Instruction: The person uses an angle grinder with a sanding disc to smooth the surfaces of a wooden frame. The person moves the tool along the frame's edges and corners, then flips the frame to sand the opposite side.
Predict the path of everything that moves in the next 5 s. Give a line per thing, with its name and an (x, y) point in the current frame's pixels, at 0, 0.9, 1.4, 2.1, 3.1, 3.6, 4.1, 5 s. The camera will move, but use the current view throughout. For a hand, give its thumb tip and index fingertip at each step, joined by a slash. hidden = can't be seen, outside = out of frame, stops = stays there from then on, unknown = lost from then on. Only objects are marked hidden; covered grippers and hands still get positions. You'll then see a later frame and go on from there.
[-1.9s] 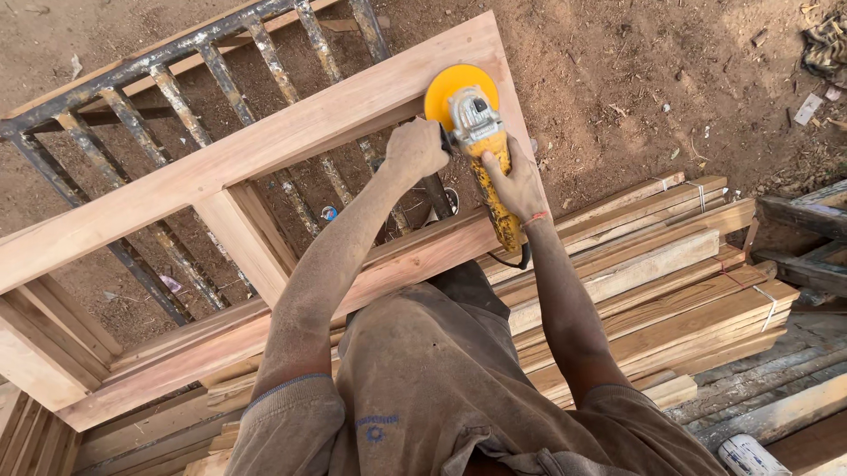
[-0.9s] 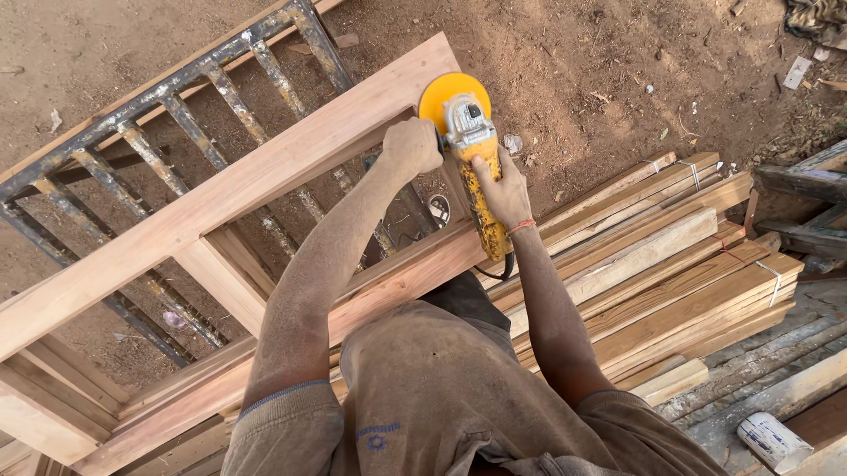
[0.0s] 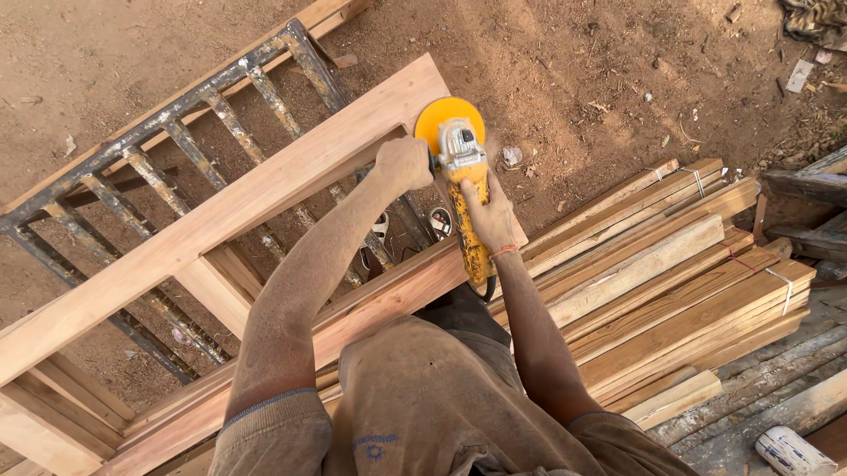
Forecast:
yellow angle grinder with sanding disc: (466, 175) (430, 159) (446, 192) (474, 207) (322, 396) (316, 391) (306, 370) (80, 370)
left hand: (416, 170)/(411, 163) (389, 164)/(382, 158) (396, 194)/(389, 191) (424, 202)/(416, 196) (313, 403)/(306, 405) (306, 396)/(303, 395) (297, 382)/(293, 381) (77, 387)/(76, 386)
right hand: (462, 176)/(481, 158) (435, 172)/(454, 155) (446, 202)/(464, 182) (483, 224)/(498, 205) (317, 428)/(326, 380) (305, 424)/(319, 376) (296, 397)/(307, 349) (55, 402)/(89, 351)

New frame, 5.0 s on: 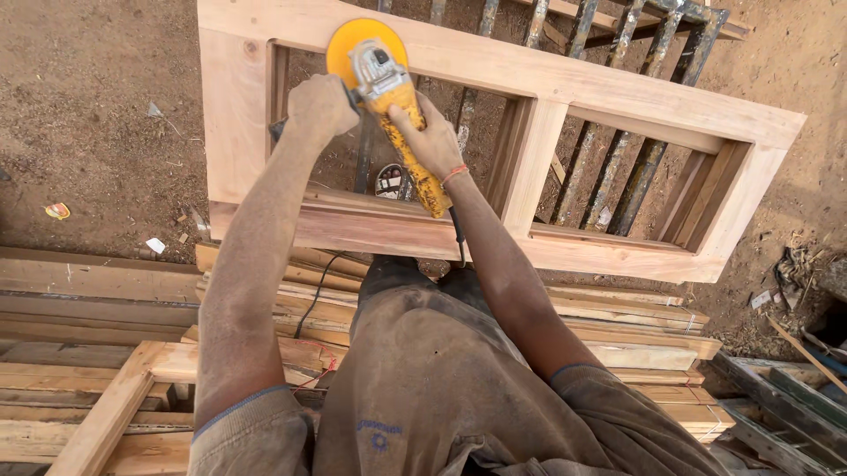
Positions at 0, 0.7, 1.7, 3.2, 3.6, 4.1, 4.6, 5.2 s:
yellow angle grinder with sanding disc: (393, 103) (402, 83) (291, 373) (318, 397) (302, 393) (303, 382) (319, 392) (396, 369)
wooden frame with center crossbar: (533, 167) (533, 167) (531, 180) (577, 118) (564, 76) (535, 155) (537, 176) (538, 179)
left hand: (348, 113)/(337, 112) (352, 91)/(347, 86) (295, 398)/(292, 397) (331, 411)/(324, 415) (316, 416)/(313, 420) (314, 406)/(313, 413) (333, 416)/(330, 421) (398, 384)/(386, 380)
right hand: (396, 113)/(418, 94) (392, 85)/(417, 73) (404, 287)/(429, 223) (627, 88)/(659, 58) outside (474, 112)/(506, 53) (428, 269)/(427, 222) (460, 380)/(450, 330)

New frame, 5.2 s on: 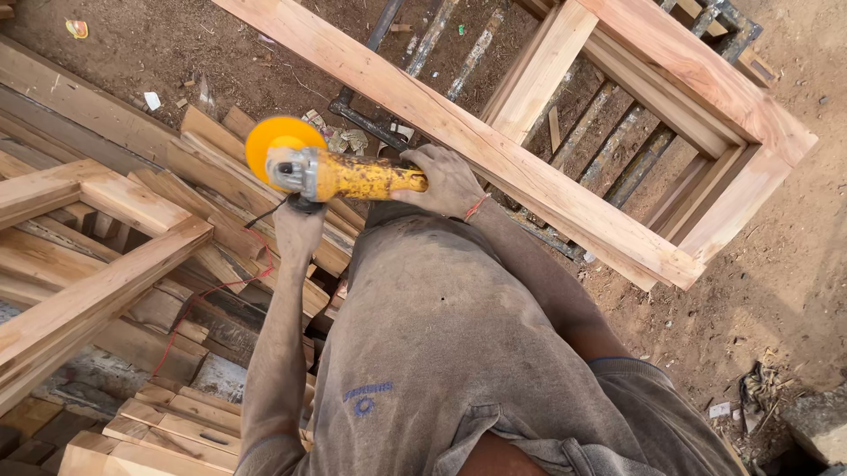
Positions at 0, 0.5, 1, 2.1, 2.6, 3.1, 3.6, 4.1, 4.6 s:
yellow angle grinder with sanding disc: (331, 173) (468, 191) (503, 215) (298, 73) (275, 48) (279, 8) (248, 2) (263, 44) (263, 12)
left hand: (326, 201)/(315, 200) (442, 200)/(427, 193) (462, 211)/(455, 207) (258, 78)/(254, 78) (243, 46)/(236, 48) (246, 15)/(238, 14) (222, 22)/(216, 21) (237, 50)/(226, 50) (240, 19)/(232, 20)
right hand: (392, 201)/(402, 155) (467, 199)/(483, 180) (503, 210)/(508, 207) (263, 47)/(312, 70) (240, 17)/(292, 50) outside/(296, 17) outside (231, 20)/(281, 48) outside

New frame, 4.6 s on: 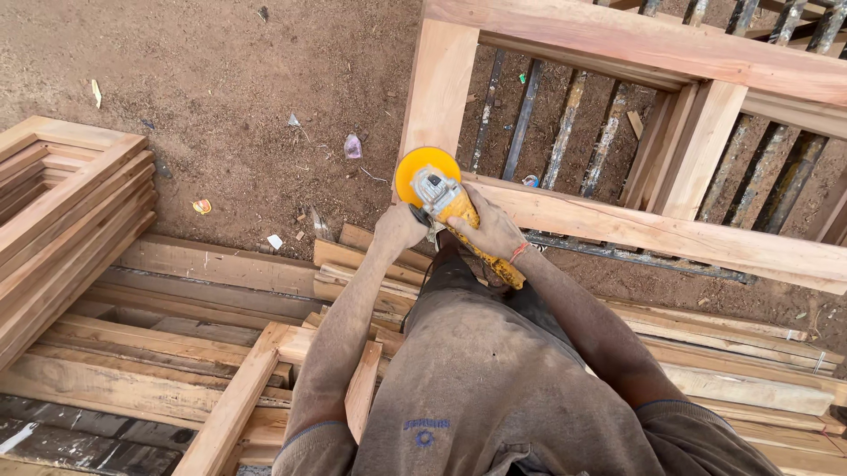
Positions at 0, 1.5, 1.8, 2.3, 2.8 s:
yellow angle grinder with sanding disc: (455, 210) (469, 173) (465, 181) (461, 231) (463, 239)
left hand: (433, 219)/(417, 215) (436, 184)/(430, 186) (438, 189)/(427, 177) (432, 245)/(421, 244) (435, 239)/(422, 238)
right hand: (449, 221)/(465, 182) (466, 186)/(482, 148) (462, 194)/(477, 157) (459, 252)/(470, 210) (461, 255)/(473, 214)

